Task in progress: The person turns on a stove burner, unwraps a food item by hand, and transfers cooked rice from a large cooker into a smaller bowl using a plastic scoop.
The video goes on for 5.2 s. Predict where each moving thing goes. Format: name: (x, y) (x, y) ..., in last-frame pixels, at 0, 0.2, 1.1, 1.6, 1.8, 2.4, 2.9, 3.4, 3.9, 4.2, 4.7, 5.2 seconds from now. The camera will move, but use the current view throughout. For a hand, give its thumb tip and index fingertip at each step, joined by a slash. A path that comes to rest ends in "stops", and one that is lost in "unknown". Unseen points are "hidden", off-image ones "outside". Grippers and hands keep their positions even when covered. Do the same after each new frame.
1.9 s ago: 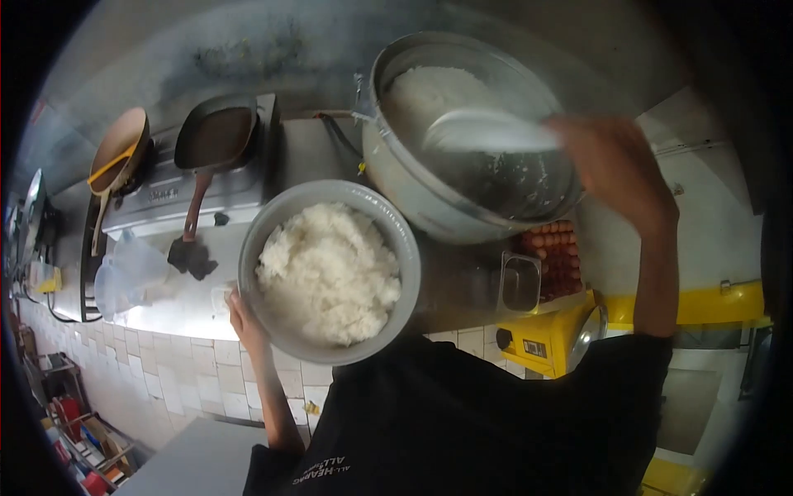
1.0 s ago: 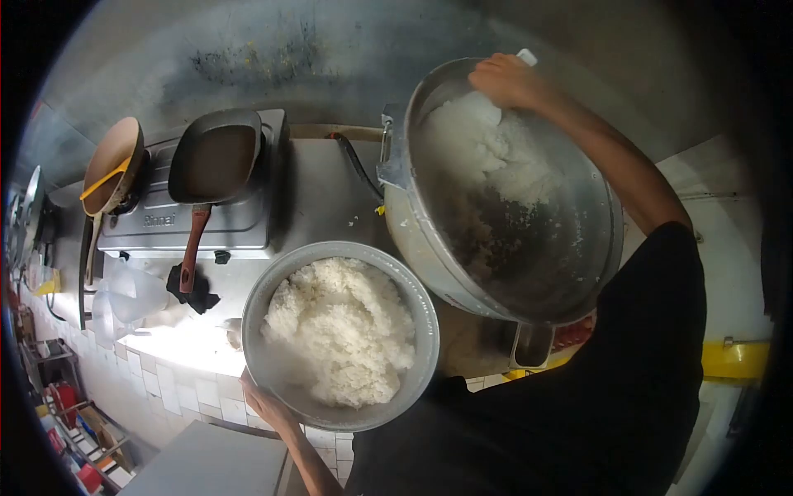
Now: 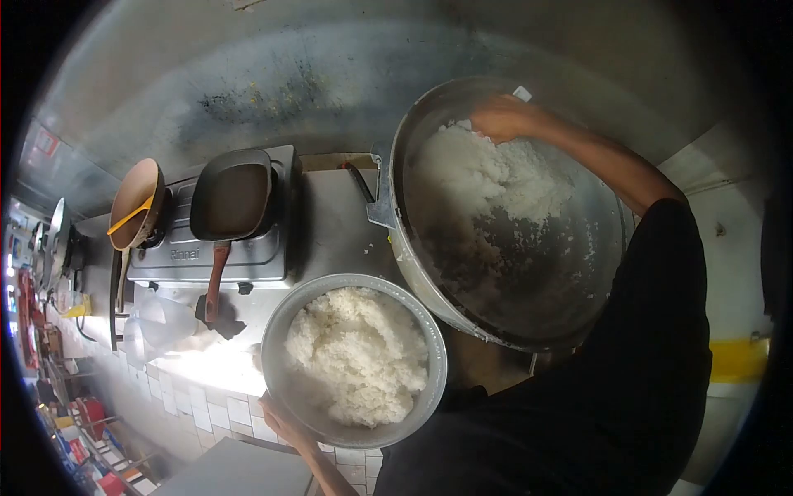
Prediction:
white plastic rice scoop: (476, 122) (479, 125) (508, 116) (472, 120) (464, 123) (466, 129) (467, 133) (477, 155) (465, 152) (488, 179) (568, 198) (532, 221)
left hand: (262, 401)/(278, 387) (265, 401)/(277, 387) (268, 400)/(283, 395) (268, 398)/(286, 401) (269, 396)/(287, 401) (272, 396)/(286, 398) (272, 398)/(284, 397) (272, 398)/(281, 395) stops
right hand: (491, 135)/(492, 131) (497, 141)/(498, 137) (536, 101)/(536, 101) (495, 108)/(492, 106) (483, 109)/(482, 110) (477, 126)/(479, 128) (483, 122)/(486, 122) (510, 149)/(504, 149) (480, 137)/(479, 133) (505, 178)/(500, 172) (585, 189)/(584, 187) (538, 221)/(544, 217)

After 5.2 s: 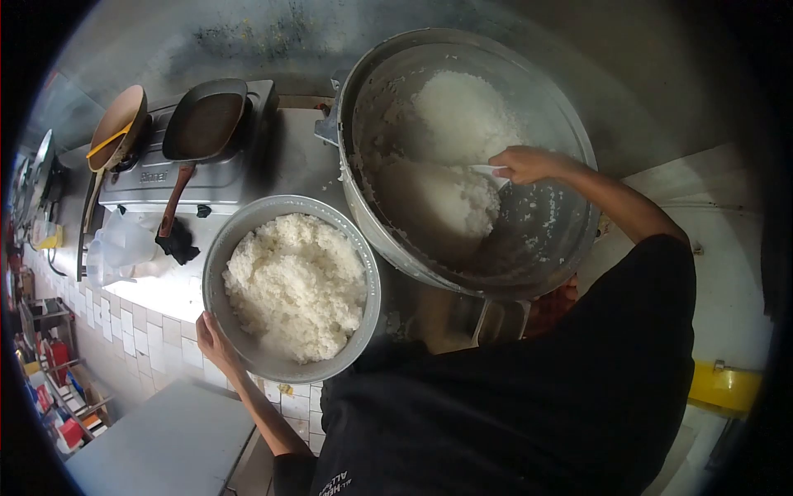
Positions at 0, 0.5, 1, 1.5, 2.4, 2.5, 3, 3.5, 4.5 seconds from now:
white plastic rice scoop: (491, 174) (464, 176) (475, 169) (520, 142) (487, 204) (484, 204) (499, 196) (540, 150) (246, 388)
right hand: (497, 174)/(504, 172) (465, 173)/(471, 179) (468, 154)/(478, 168) (560, 130)/(549, 133) (494, 196)/(493, 195) (489, 201)/(490, 200) (502, 200)/(506, 203) (546, 151)/(533, 138) (265, 412)/(267, 388)

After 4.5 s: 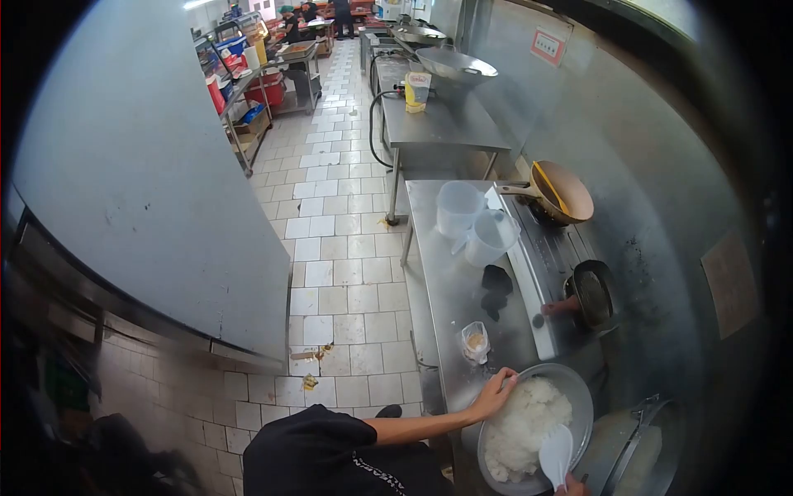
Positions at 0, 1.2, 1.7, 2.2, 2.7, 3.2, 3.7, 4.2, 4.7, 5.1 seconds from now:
white plastic rice scoop: (558, 459) (636, 490) (619, 486) (602, 471) (608, 481) (626, 483) (625, 481) (655, 469) (574, 453) (582, 456)
left hand: (516, 378)/(514, 376) (355, 420)/(356, 416) (468, 405)/(463, 393) (521, 379)/(507, 366) (524, 393)/(512, 377) (532, 385)/(517, 373) (529, 387)/(516, 374) (522, 386)/(519, 378) (518, 382)/(520, 372) (520, 384)/(520, 370)
right hand: (569, 479)/(573, 471) outside (625, 488)/(623, 490) (606, 470)/(605, 470) (611, 478)/(609, 482) (627, 482)/(622, 484) (625, 481)/(621, 481) (654, 480)/(655, 464) (560, 488)/(575, 469) outside/(586, 478)

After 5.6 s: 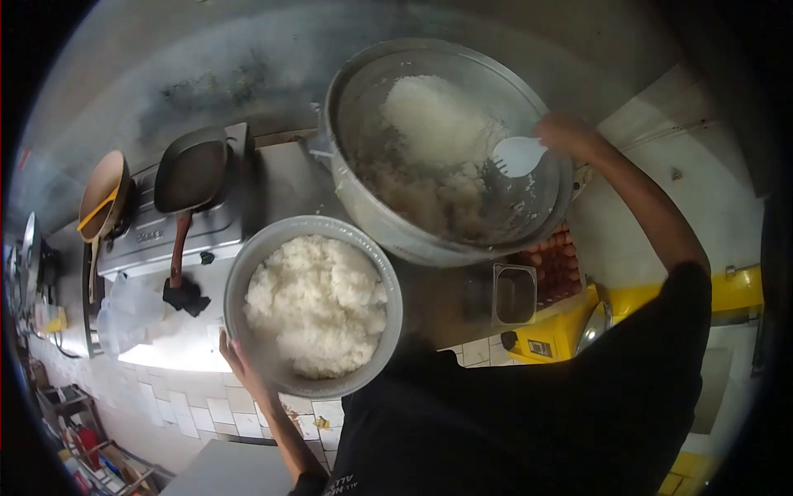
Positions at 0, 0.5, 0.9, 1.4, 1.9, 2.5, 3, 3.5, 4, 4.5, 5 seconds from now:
white plastic rice scoop: (525, 153) (448, 171) (427, 174) (442, 163) (473, 104) (314, 285) (269, 304) (263, 355) (292, 369) (336, 312) (506, 77)
left hand: (234, 343)/(226, 329) (237, 332)/(227, 327) (236, 333)/(225, 331) (237, 337)/(223, 335) (228, 352)/(223, 337) (196, 337)/(216, 311) (198, 338)/(212, 315) (197, 342)/(209, 314) (200, 341)/(212, 313) (219, 338)/(219, 321) (226, 355)/(224, 341)
right hand: (549, 145)/(544, 141) (459, 170)/(458, 169) (427, 173)/(429, 177) (441, 162)/(439, 168) (466, 108)/(455, 106) (337, 295)/(329, 281) (291, 302)/(277, 294) (281, 370)/(283, 359) (310, 361)/(308, 356) (420, 305)/(393, 287) (521, 70)/(522, 75)

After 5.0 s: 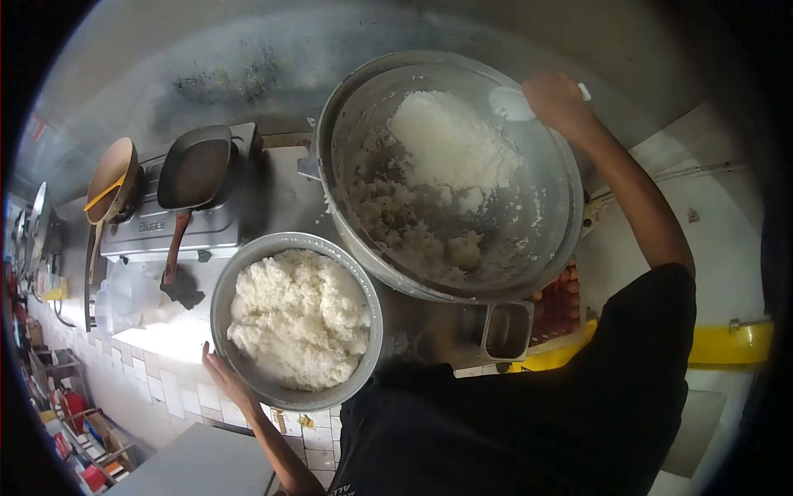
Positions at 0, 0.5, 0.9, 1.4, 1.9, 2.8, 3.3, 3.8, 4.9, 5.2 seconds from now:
white plastic rice scoop: (523, 103) (492, 116) (488, 121) (477, 144) (503, 154) (464, 204) (458, 182) hidden (283, 411) (292, 389)
left hand: (208, 359)/(209, 343) (209, 353)/(210, 341) (209, 353)/(213, 343) (210, 356)/(215, 344) (214, 353)/(217, 343) (212, 355)/(211, 349) (211, 354)/(211, 350) (206, 363)/(210, 348) (193, 367)/(200, 342) (194, 351)/(201, 330)
right hand: (540, 96)/(541, 102) (512, 111)/(507, 111) (505, 114)/(497, 119) (506, 141)/(510, 145) (522, 145)/(520, 141) (455, 206)/(462, 210) (463, 182)/(465, 183) (477, 128)/(467, 123) (288, 412)/(287, 405) (342, 431)/(325, 392)

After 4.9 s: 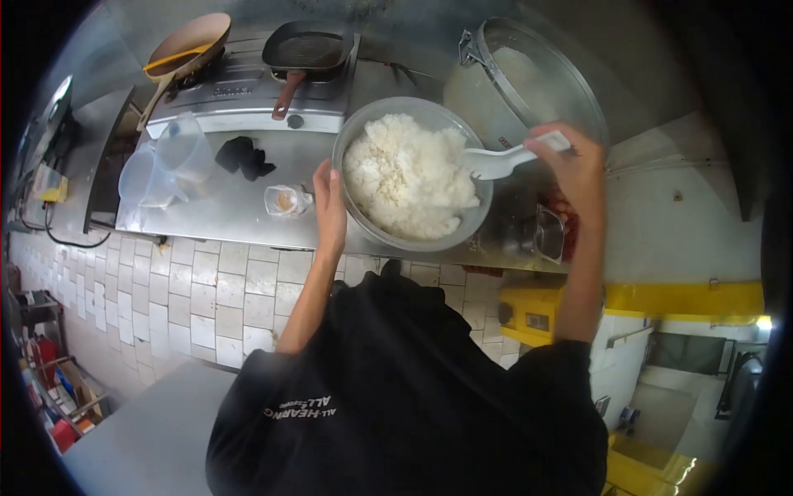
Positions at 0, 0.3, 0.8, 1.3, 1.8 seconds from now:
white plastic rice scoop: (511, 157) (508, 149) (430, 210) (466, 129) (406, 179)
left hand: (331, 173)/(330, 161) (329, 162)/(327, 155) (325, 160)/(331, 150) (323, 157)/(329, 148) (324, 163)/(334, 154)
right hand: (532, 143)/(531, 138) (586, 130)/(545, 140) (417, 255)/(430, 235) (476, 96)/(473, 119) (388, 159)/(405, 170)

